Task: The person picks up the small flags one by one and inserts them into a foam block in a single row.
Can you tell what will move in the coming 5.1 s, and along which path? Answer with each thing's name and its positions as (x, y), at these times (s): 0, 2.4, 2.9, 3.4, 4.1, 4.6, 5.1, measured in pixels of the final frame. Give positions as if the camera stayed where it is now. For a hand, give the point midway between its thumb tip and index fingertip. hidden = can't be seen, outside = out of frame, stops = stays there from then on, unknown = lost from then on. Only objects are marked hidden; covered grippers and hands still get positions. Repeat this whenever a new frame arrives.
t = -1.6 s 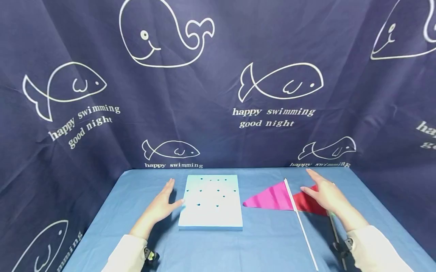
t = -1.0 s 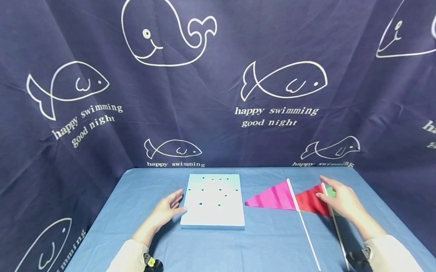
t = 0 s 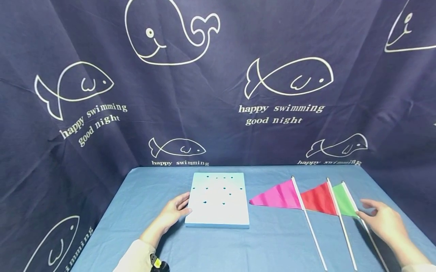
green pennant flag on a stick: (346, 202) (349, 193) (348, 183) (346, 172) (335, 158) (325, 152) (313, 146)
right hand: (365, 208) (376, 219) unknown

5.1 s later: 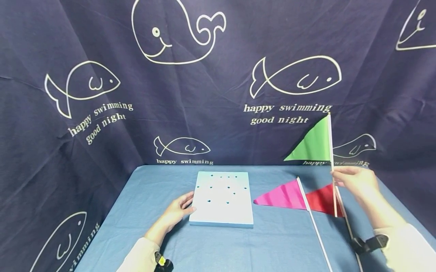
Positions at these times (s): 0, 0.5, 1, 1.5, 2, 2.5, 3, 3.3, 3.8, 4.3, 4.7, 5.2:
green pennant flag on a stick: (320, 147) (305, 144) (285, 141) (276, 137) (270, 135) (263, 133) (254, 133) (250, 134) (246, 133) (241, 132) (236, 132) (232, 131)
right hand: (335, 171) (320, 169) (302, 164) (292, 160) (282, 157) (273, 155) (264, 155) (259, 155) (253, 154) (245, 153) (241, 152) (235, 149)

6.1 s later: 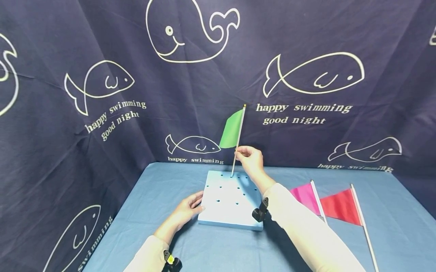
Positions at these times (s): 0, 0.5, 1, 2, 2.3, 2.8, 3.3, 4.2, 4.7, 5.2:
green pennant flag on a stick: (232, 134) (226, 138) (225, 137) (227, 133) (228, 141) (235, 144) stops

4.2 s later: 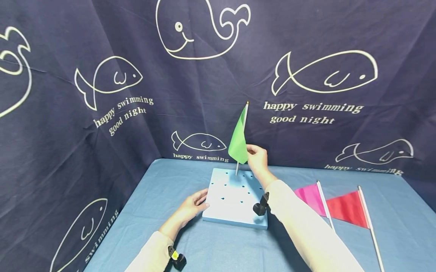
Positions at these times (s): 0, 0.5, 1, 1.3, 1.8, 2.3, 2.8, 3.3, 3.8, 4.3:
green pennant flag on a stick: (238, 142) (241, 142) (240, 142) (238, 142) (240, 142) (245, 136) stops
right hand: (246, 148) (247, 153) (245, 151) (244, 150) (249, 148) (259, 145) (274, 146) (289, 148) (305, 153) (328, 164)

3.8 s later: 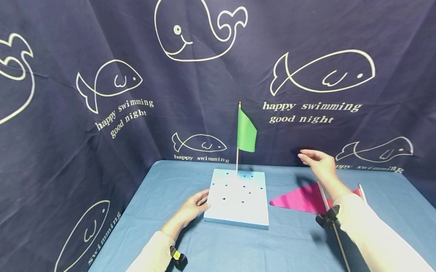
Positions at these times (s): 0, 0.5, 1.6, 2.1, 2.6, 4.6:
right hand: (305, 153) (328, 164) unknown

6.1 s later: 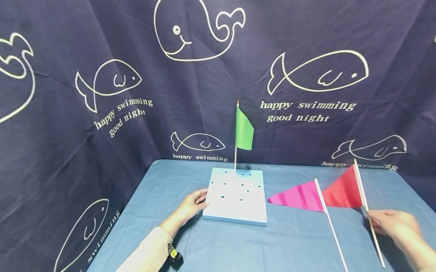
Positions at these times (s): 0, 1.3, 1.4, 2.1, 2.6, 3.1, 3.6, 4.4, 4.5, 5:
red pennant flag on a stick: (348, 192) (340, 167) (339, 166) (326, 155) (310, 149) (306, 143) (298, 141) (288, 141) (286, 140) (277, 137)
right hand: (374, 216) (359, 192) unknown

